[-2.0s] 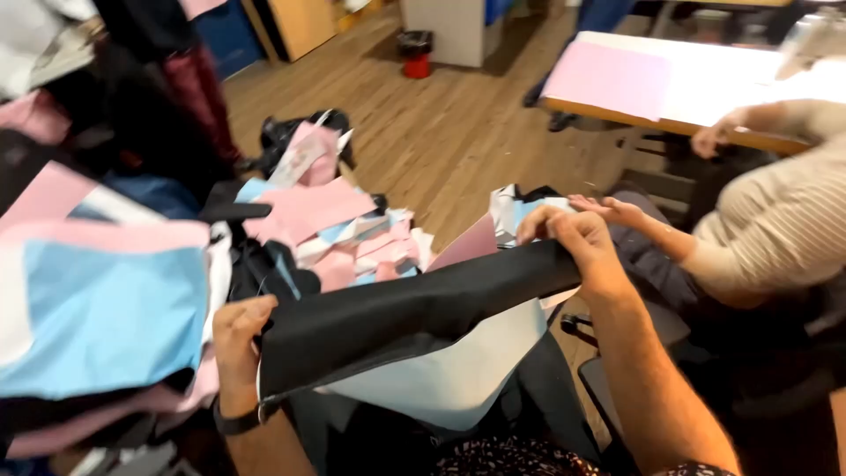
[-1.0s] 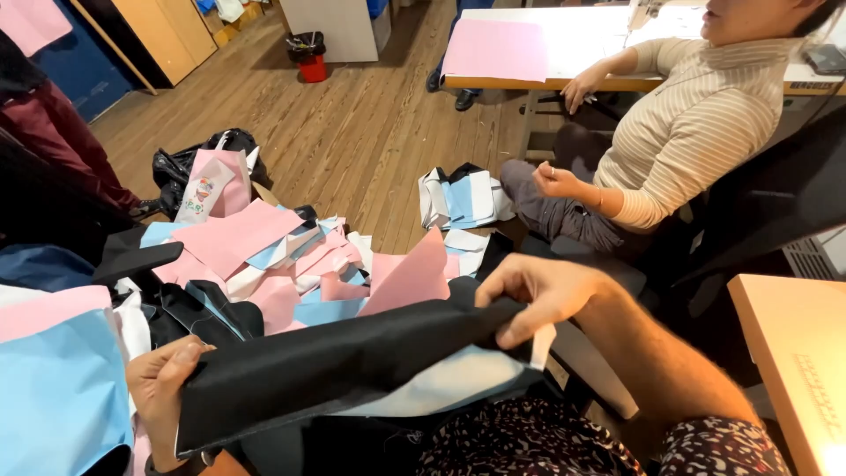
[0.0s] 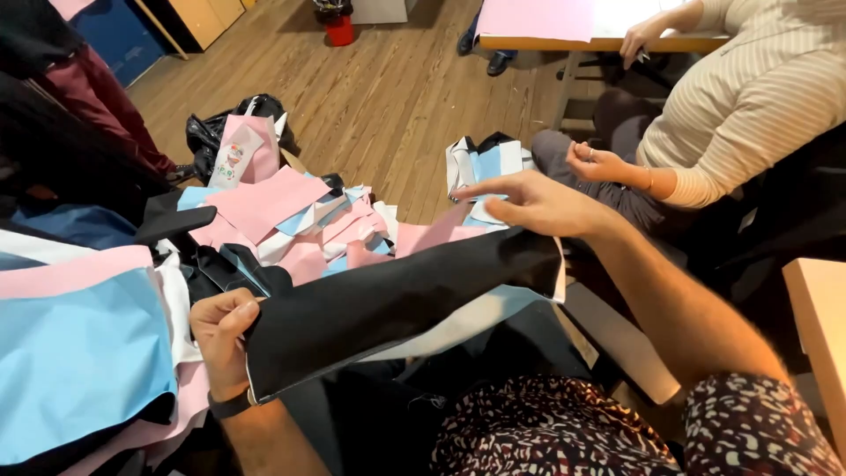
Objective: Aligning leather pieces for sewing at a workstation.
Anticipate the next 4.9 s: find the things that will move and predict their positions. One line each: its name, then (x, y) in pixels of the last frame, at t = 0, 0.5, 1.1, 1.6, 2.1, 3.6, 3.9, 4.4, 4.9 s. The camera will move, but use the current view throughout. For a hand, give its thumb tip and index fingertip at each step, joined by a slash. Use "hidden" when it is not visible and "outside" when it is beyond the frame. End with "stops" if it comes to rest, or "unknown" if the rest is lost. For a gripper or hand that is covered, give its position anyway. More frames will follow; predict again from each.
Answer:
pink sheet and black, blue and white leather panel held together: (403, 301) (366, 316) (364, 315) (387, 314) (357, 320) (761, 372) (812, 372) outside (801, 370)
left hand: (250, 306)/(253, 330) (212, 276)/(218, 305) (207, 283)/(210, 310) (297, 319)/(285, 334) (262, 321)/(257, 327) (842, 239)/outside outside outside (804, 286)/(767, 264)
right hand: (483, 201)/(464, 204) (510, 314)/(486, 309) (475, 311)/(423, 286) (441, 255)/(423, 209) (405, 304)/(411, 295) outside outside outside outside

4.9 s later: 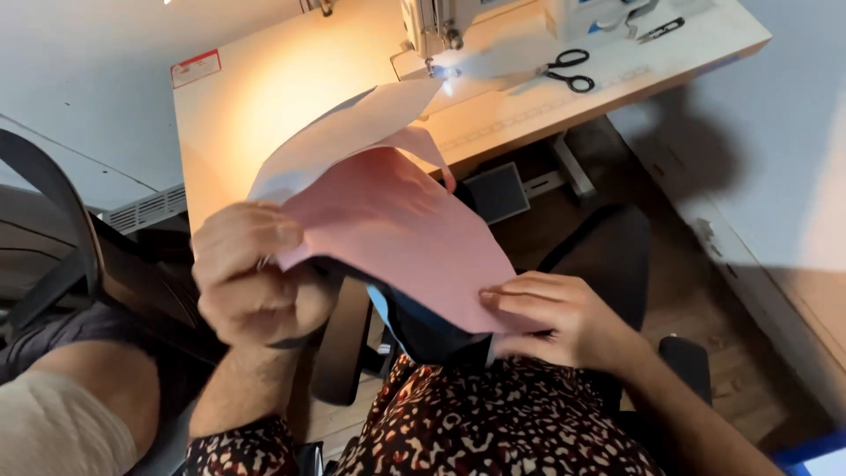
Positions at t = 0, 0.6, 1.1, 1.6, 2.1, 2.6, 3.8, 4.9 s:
pink sheet and black, blue and white leather panel held together: (390, 238) (506, 225) (525, 263) (530, 262) (541, 260) (545, 250) (476, 281) (354, 135)
left hand: (307, 248)/(281, 279) (365, 226)/(352, 240) (426, 265)/(434, 240) (450, 276)/(449, 262) (512, 296)/(504, 253) (544, 294)/(541, 287) (399, 305)/(392, 290) (227, 195)/(215, 187)
right hand: (500, 353)/(489, 298) (658, 231)/(659, 224) (583, 301)/(598, 292) (578, 296)/(585, 287) (582, 294)/(583, 285) (571, 300)/(569, 287) (550, 319)/(543, 308) unknown

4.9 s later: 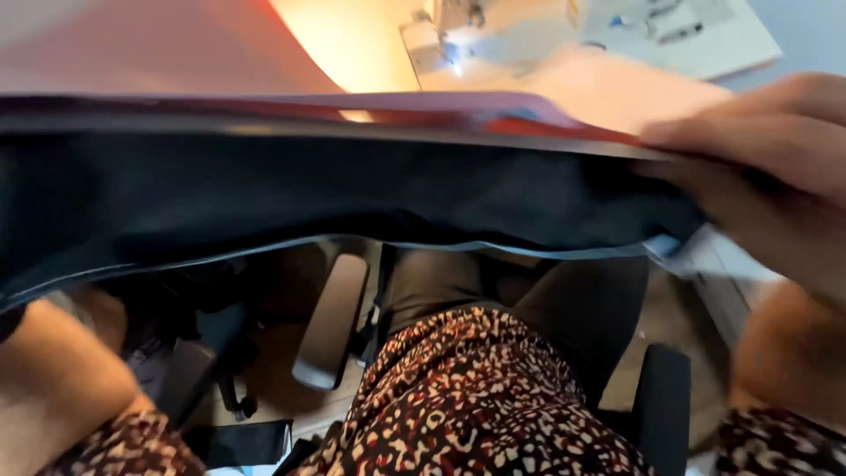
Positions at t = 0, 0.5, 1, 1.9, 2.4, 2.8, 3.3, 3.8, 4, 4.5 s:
pink sheet and black, blue and white leather panel held together: (357, 152) (385, 76) (416, 102) (422, 116) (407, 121) (412, 106) (408, 92) (405, 78) (411, 84) (427, 83)
left hand: (226, 216)/(213, 208) (278, 167)/(277, 161) (305, 171)/(302, 161) (300, 207)/(294, 198) (296, 217)/(290, 210) (292, 212)/(288, 205) (282, 210)/(279, 201) (409, 206)/(386, 154) (434, 195)/(428, 183) (407, 193)/(392, 182)

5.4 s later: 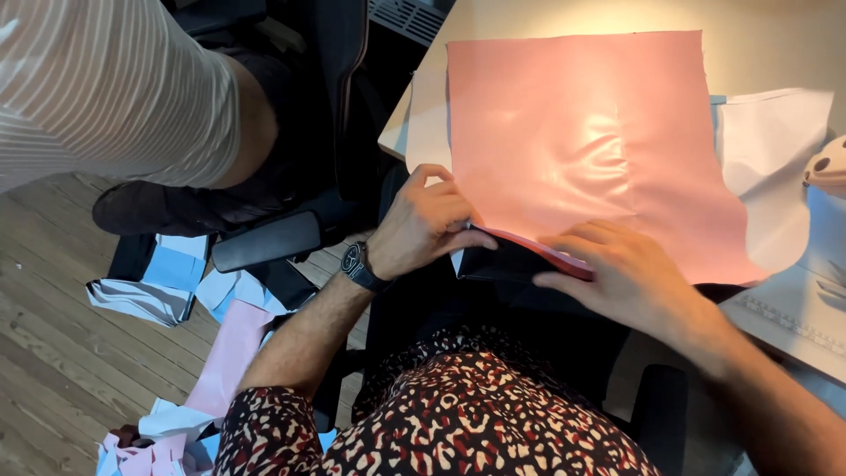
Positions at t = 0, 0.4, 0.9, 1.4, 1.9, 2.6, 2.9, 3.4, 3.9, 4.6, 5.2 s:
pink sheet and black, blue and white leather panel held together: (588, 152) (587, 156) (588, 160) (583, 159) (572, 166) (570, 166) (570, 166) (565, 170) (569, 163) (579, 176) (573, 214)
left hand: (490, 252)/(473, 224) (478, 255)/(463, 222) (480, 270)/(476, 246) (475, 265)/(472, 251) (455, 262)/(452, 255) (450, 261)/(449, 247) (451, 258)/(457, 238) (449, 264)/(447, 250) (445, 251)/(441, 241) (464, 281)/(467, 279) (479, 319)/(490, 313)
right hand: (545, 281)/(548, 244) (534, 263)/(530, 245) (510, 271)/(494, 252) (505, 285)/(499, 257) (530, 299)/(530, 265) (543, 284)/(536, 263) (545, 279)/(539, 266) (539, 279)/(534, 268) (544, 277)/(543, 264) (594, 299)/(594, 294) (603, 337)/(603, 332)

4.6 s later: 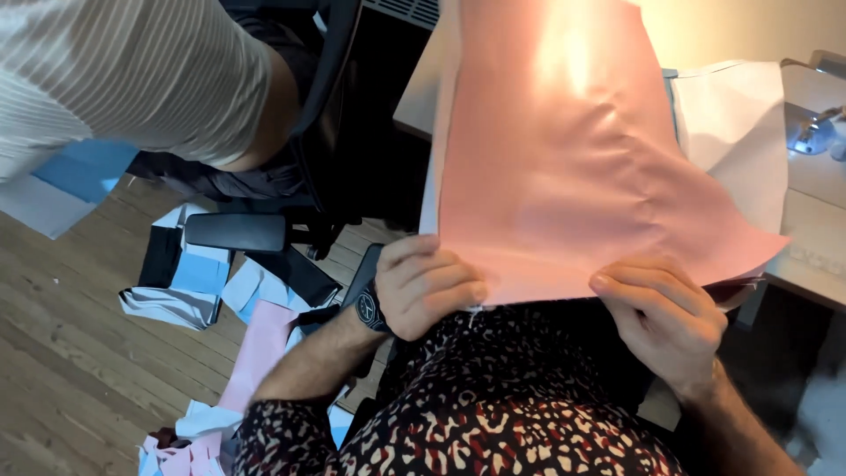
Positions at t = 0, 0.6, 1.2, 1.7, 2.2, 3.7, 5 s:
pink sheet and black, blue and white leather panel held together: (575, 165) (572, 203) (578, 227) (586, 223) (594, 233) (604, 228) (566, 230)
left hand: (471, 275)/(473, 273) (488, 311)/(498, 304) (486, 341)/(494, 337) (499, 358)/(498, 350) (499, 356)/(516, 353) (490, 307)/(492, 299) (463, 339)/(463, 328)
right hand: (600, 283)/(598, 279) (611, 320)/(611, 315) (602, 370)/(598, 346) (554, 366)/(548, 343) (554, 366)/(552, 347) (612, 364)/(611, 343) (580, 360)/(584, 340)

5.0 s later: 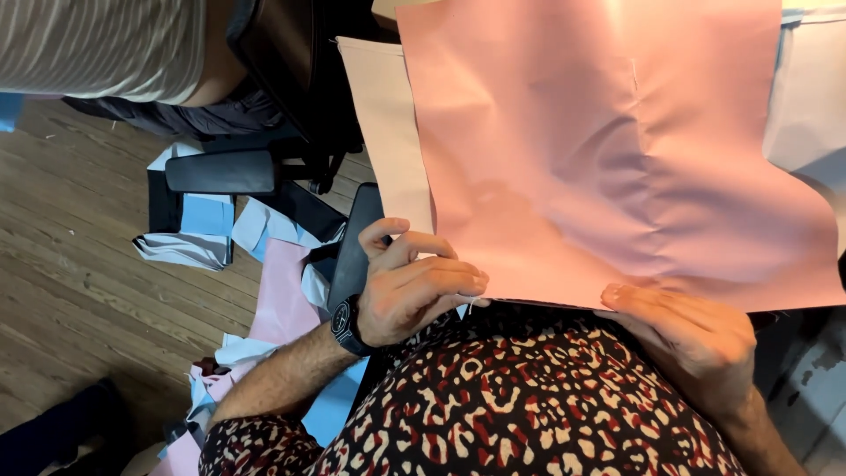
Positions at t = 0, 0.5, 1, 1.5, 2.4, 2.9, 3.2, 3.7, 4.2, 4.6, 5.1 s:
pink sheet and black, blue and white leather panel held together: (601, 159) (567, 125) (476, 82) (540, 92) (556, 63) (539, 69) (544, 64) (541, 66) (547, 59) stops
left hand: (474, 295)/(473, 284) (420, 200)/(423, 204) unknown
right hand: (611, 312)/(617, 290) (576, 286)/(583, 269) (599, 100)/(586, 115) (618, 140)/(612, 148) (619, 142)/(613, 150) (617, 145)/(612, 152) (618, 143)/(614, 149) (620, 142)/(619, 148) (622, 142)/(621, 148) (625, 144)/(623, 149) (634, 145)/(632, 149)

